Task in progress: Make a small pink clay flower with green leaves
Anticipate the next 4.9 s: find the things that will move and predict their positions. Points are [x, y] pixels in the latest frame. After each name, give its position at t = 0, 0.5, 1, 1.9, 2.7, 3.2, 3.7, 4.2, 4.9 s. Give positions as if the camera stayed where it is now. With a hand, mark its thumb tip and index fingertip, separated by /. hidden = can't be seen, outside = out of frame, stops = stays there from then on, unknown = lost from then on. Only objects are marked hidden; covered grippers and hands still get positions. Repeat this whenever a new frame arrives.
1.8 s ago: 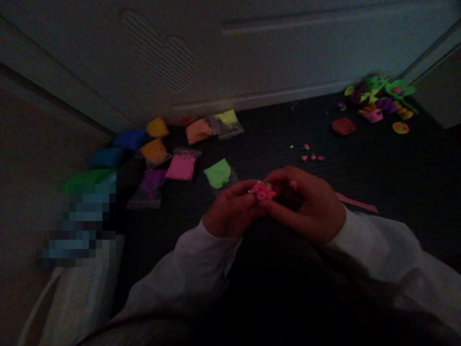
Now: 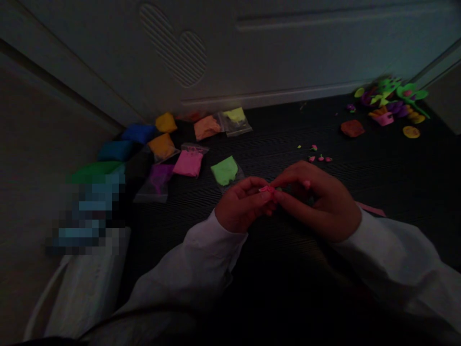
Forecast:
thin pink sculpting tool: [307, 185] [307, 185] [300, 195] [305, 188] [303, 187] [300, 185] [307, 185] [302, 186] [305, 182]
left hand: [272, 194]/[270, 186] [273, 199]/[270, 186] [271, 197]/[269, 183] [262, 189]/[262, 185] [263, 190]/[262, 188] [268, 199]/[265, 187] [265, 190]/[260, 181] [263, 190]/[264, 184] [266, 194]/[269, 184]

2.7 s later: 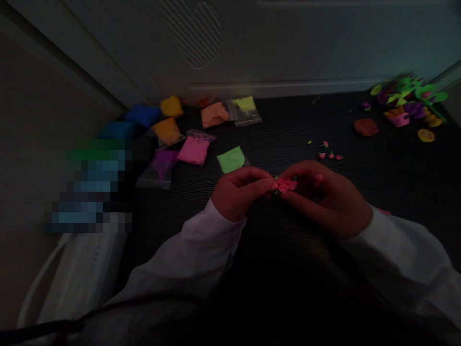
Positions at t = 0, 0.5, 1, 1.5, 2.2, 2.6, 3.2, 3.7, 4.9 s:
left hand: [273, 182]/[272, 180] [278, 191]/[275, 179] [275, 182]/[270, 173] [273, 181]/[274, 176] [276, 187]/[280, 176] [276, 187]/[278, 177] [279, 193]/[277, 179] [277, 190]/[277, 180] [276, 192]/[280, 178]

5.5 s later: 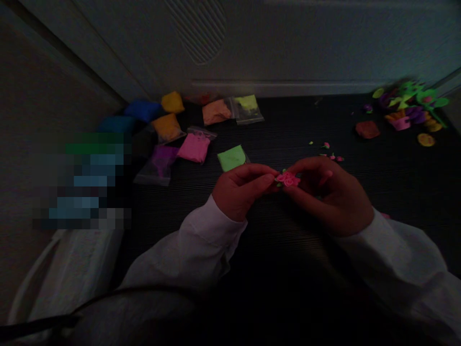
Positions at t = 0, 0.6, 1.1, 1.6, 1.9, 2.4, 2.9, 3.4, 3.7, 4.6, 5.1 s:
pink clay flower with green leaves: [287, 179] [288, 178] [288, 178] [287, 179] [288, 181] [289, 182] [288, 185] [292, 186] [295, 184] [287, 192] [287, 184]
left hand: [275, 179]/[274, 174] [282, 188]/[276, 179] [281, 187]/[276, 179] [277, 186]/[274, 177] [280, 189]/[277, 180] [279, 187]/[280, 180] [280, 189]/[278, 184] [279, 190]/[278, 186] [279, 190]/[282, 185] [280, 193]/[281, 184] [279, 189]/[280, 175]
right hand: [290, 191]/[289, 175] [290, 190]/[288, 174] [290, 190]/[287, 174] [291, 188]/[284, 174] [289, 192]/[282, 177] [291, 194]/[287, 178] [290, 196]/[287, 183] [294, 198]/[290, 181] [298, 196]/[295, 179] [289, 201]/[285, 187] [289, 197]/[288, 180]

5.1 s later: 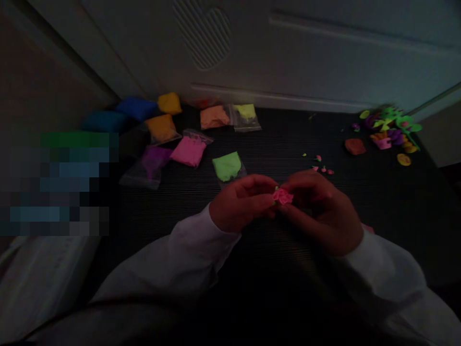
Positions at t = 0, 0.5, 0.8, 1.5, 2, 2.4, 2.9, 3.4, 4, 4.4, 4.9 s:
pink clay flower with green leaves: [282, 196] [269, 185] [270, 186] [271, 189] [272, 189] [272, 190] [277, 198] [281, 202] stops
thin pink sculpting tool: [317, 198] [312, 186] [296, 176] [287, 184] stops
small pink clay bud: [316, 169] [316, 169] [316, 169] [316, 169] [316, 169] [316, 170] [303, 182] [291, 196] [292, 199] [297, 200] [291, 200]
left hand: [274, 201]/[276, 186] [271, 191]/[268, 178] [270, 190]/[269, 177] [268, 189]/[268, 177] [270, 192]/[271, 180] [272, 192]/[272, 181] [274, 197]/[277, 186] [280, 204]/[283, 192] stops
right hand: [284, 209]/[283, 191] [297, 192]/[297, 167] [292, 182]/[289, 172] [336, 160]/[327, 154] [321, 168]/[315, 160] [319, 172]/[319, 170] [309, 187]/[307, 182] [296, 206]/[294, 197] stops

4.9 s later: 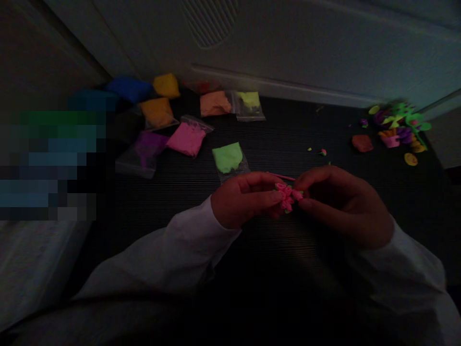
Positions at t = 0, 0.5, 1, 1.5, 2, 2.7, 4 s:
left hand: [286, 199]/[287, 187] [286, 199]/[286, 186] [287, 200]/[288, 186] [283, 198]/[286, 189] [284, 203]/[286, 189] [285, 203]/[288, 190] [277, 189]/[278, 183]
right hand: [302, 205]/[298, 193] [300, 205]/[295, 194] [300, 202]/[294, 192] [298, 203]/[294, 194] [296, 206]/[294, 186] [294, 208]/[290, 194] [302, 202]/[291, 183]

